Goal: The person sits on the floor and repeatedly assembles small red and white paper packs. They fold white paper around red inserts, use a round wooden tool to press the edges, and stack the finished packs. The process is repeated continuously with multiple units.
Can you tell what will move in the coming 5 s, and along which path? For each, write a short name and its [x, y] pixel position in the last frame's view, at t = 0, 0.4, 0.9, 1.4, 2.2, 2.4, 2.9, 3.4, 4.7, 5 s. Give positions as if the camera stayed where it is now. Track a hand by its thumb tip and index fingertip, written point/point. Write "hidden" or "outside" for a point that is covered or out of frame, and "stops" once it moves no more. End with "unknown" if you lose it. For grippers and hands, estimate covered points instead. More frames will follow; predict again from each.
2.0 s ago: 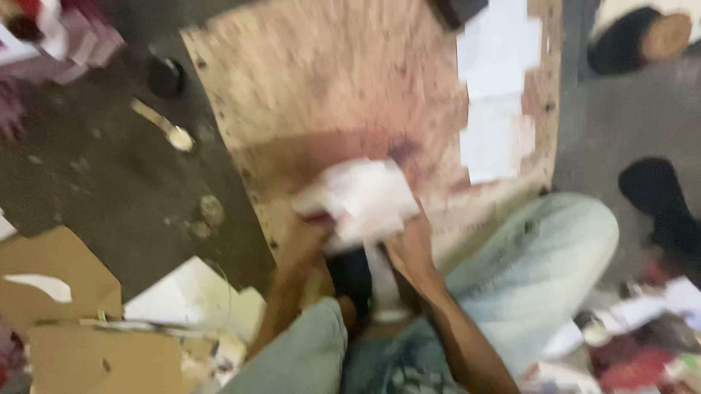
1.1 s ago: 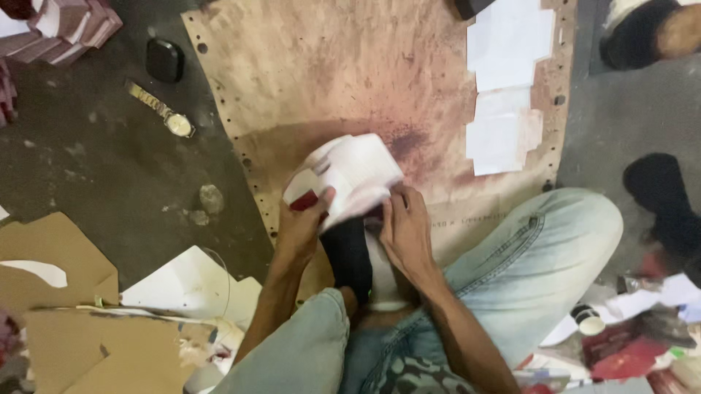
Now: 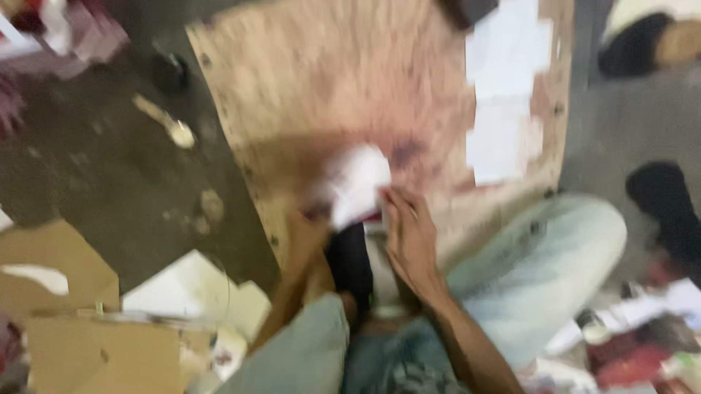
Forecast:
stack of red and white paper blanks: [355, 188] [363, 205] [364, 203] [364, 201] [359, 188] [364, 200] [364, 198] [349, 185] [364, 204] [353, 193]
left hand: [339, 196]/[338, 188] [337, 199]/[332, 190] [351, 209]/[343, 191] [342, 206]/[333, 190] [337, 209]/[332, 190] [342, 210]/[339, 191] [339, 208]/[333, 189] [342, 204]/[339, 201] [350, 212]/[344, 204] [340, 204]/[334, 188]

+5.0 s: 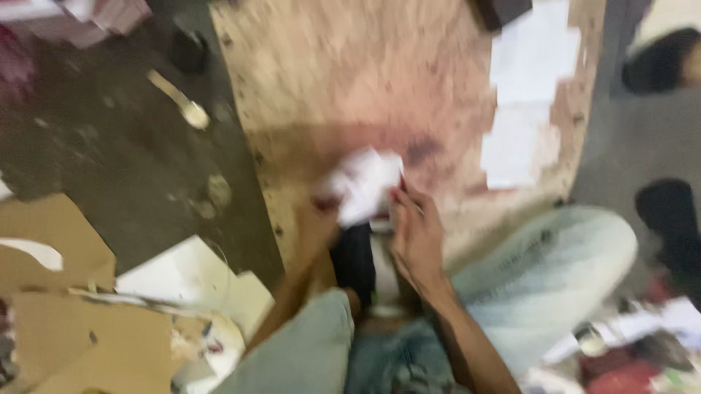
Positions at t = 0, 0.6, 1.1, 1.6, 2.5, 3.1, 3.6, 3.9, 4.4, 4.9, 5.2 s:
stack of red and white paper blanks: [364, 189] [366, 202] [369, 201] [359, 182] [359, 175] [371, 194] [374, 199] [373, 195] [371, 194] [371, 195] [368, 186]
left hand: [349, 199]/[344, 183] [356, 203]/[347, 189] [357, 205]/[347, 189] [336, 194]/[326, 187] [328, 183]/[316, 159] [348, 197]/[340, 177] [355, 197]/[347, 186] [355, 197]/[341, 180] [358, 198]/[348, 185] [361, 201]/[338, 179] [356, 199]/[343, 187]
right hand: [402, 208]/[404, 197] [401, 207]/[400, 191] [405, 213]/[403, 193] [393, 227]/[397, 209] [403, 224]/[393, 203] [402, 210]/[404, 193] stops

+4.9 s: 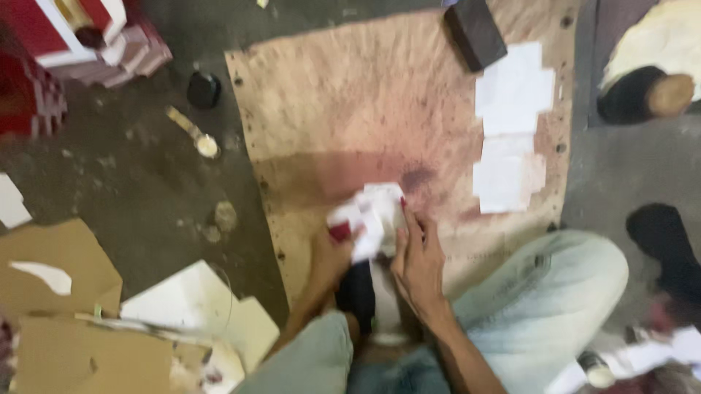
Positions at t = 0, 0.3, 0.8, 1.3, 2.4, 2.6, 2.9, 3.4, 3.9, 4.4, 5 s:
stack of red and white paper blanks: [369, 221] [366, 212] [366, 215] [369, 219] [368, 215] [373, 218] [367, 212] [365, 208] [362, 207] [362, 209] [365, 215]
left hand: [359, 227]/[338, 206] [355, 225]/[343, 213] [349, 223]/[338, 204] [335, 219]/[326, 202] [352, 220]/[345, 204] stops
right hand: [398, 237]/[401, 217] [396, 237]/[397, 222] [397, 236]/[397, 227] [409, 283]/[406, 264] [401, 235]/[398, 222] [402, 233]/[402, 217] [398, 234]/[395, 215] [395, 232]/[394, 217] [395, 233]/[396, 217] [392, 236]/[395, 217] [396, 241]/[396, 220]

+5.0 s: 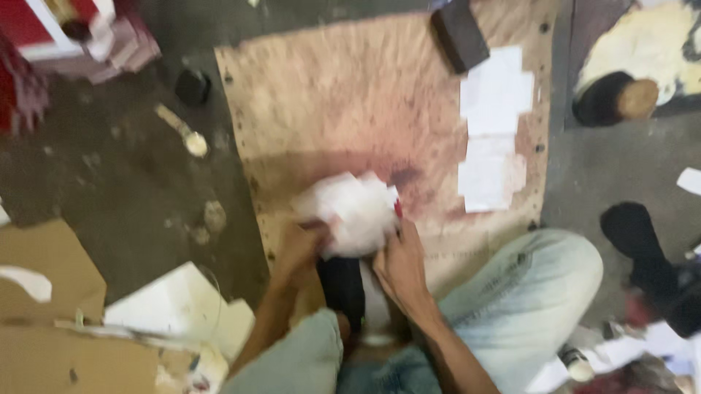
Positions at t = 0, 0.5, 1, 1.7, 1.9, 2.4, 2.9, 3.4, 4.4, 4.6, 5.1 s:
stack of red and white paper blanks: [354, 213] [349, 202] [348, 206] [356, 209] [359, 212] [359, 210] [351, 209] [364, 209] [346, 198] [365, 210] [365, 210]
left hand: [339, 220]/[332, 205] [334, 215]/[333, 204] [341, 218]/[334, 205] [345, 218]/[337, 201] [348, 219]/[338, 201] [338, 215]/[329, 200] [321, 209]/[310, 199] [341, 216]/[333, 210] [336, 205]/[330, 195] [337, 208]/[329, 195] [344, 213]/[331, 197]
right hand: [384, 239]/[383, 219] [379, 236]/[382, 218] [378, 236]/[382, 218] [379, 235]/[381, 220] [381, 234]/[383, 214] [376, 234]/[379, 221] [375, 239]/[381, 224] [368, 246]/[377, 222] [376, 238]/[383, 218] [377, 237]/[383, 218] [372, 240]/[383, 216]

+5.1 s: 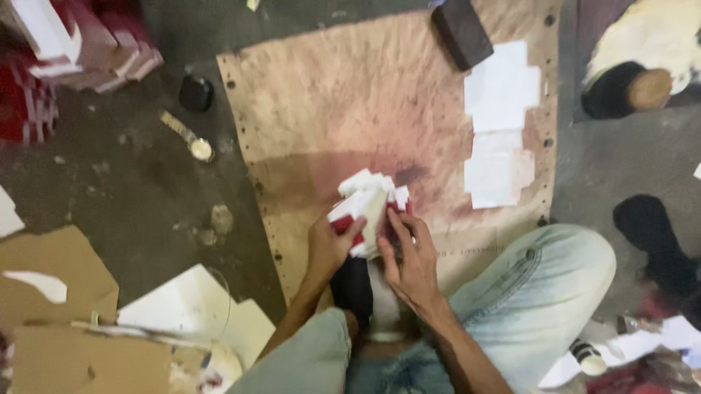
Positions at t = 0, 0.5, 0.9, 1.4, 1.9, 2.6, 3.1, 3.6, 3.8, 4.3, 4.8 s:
stack of red and white paper blanks: [369, 210] [356, 200] [369, 209] [359, 205] [360, 207] [367, 210] [368, 211] [363, 204] [370, 206] [372, 205] [376, 203]
left hand: [348, 214]/[335, 199] [347, 209]/[342, 204] [354, 214]/[343, 203] [358, 212]/[344, 198] [350, 207]/[338, 198] [360, 211]/[349, 199] [359, 212]/[344, 205] [342, 208]/[339, 200] [355, 212]/[343, 209] [357, 210]/[339, 205] [365, 213]/[355, 190]
right hand: [378, 240]/[387, 216] [383, 234]/[386, 220] [390, 226]/[388, 211] [387, 227]/[387, 215] [388, 228]/[387, 214] [388, 231]/[389, 211] [393, 228]/[401, 221] [387, 229]/[386, 215] [388, 225]/[389, 216] [388, 232]/[385, 219] [392, 238]/[385, 218]

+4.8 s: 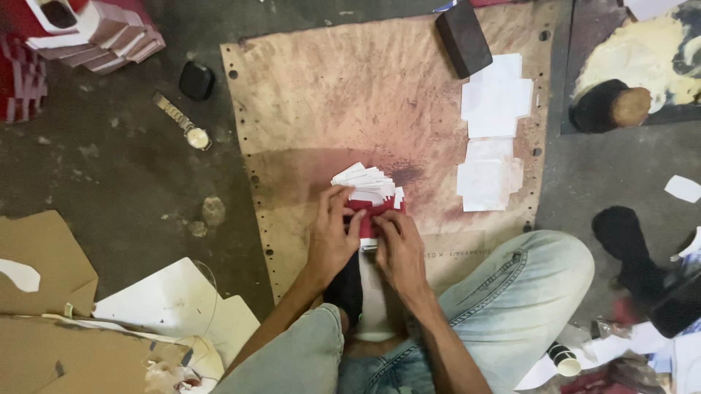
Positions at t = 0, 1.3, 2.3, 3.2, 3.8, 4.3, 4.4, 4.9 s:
stack of red and white paper blanks: [369, 202] [363, 204] [361, 213] [379, 197] [379, 198] [395, 201] [372, 189] [354, 194]
left hand: [358, 212]/[350, 189] [365, 234]/[371, 170] [366, 212]/[370, 203] [390, 222]/[369, 156] [370, 202]/[368, 186] [374, 223]/[374, 188] [373, 225]/[355, 174] [365, 212]/[336, 163]
right hand: [383, 238]/[377, 218] [376, 218]/[387, 189] [379, 206]/[382, 190] [419, 222]/[395, 168] [400, 205]/[423, 173] [439, 166]/[434, 144] [422, 166]/[414, 149] [357, 213]/[405, 164]

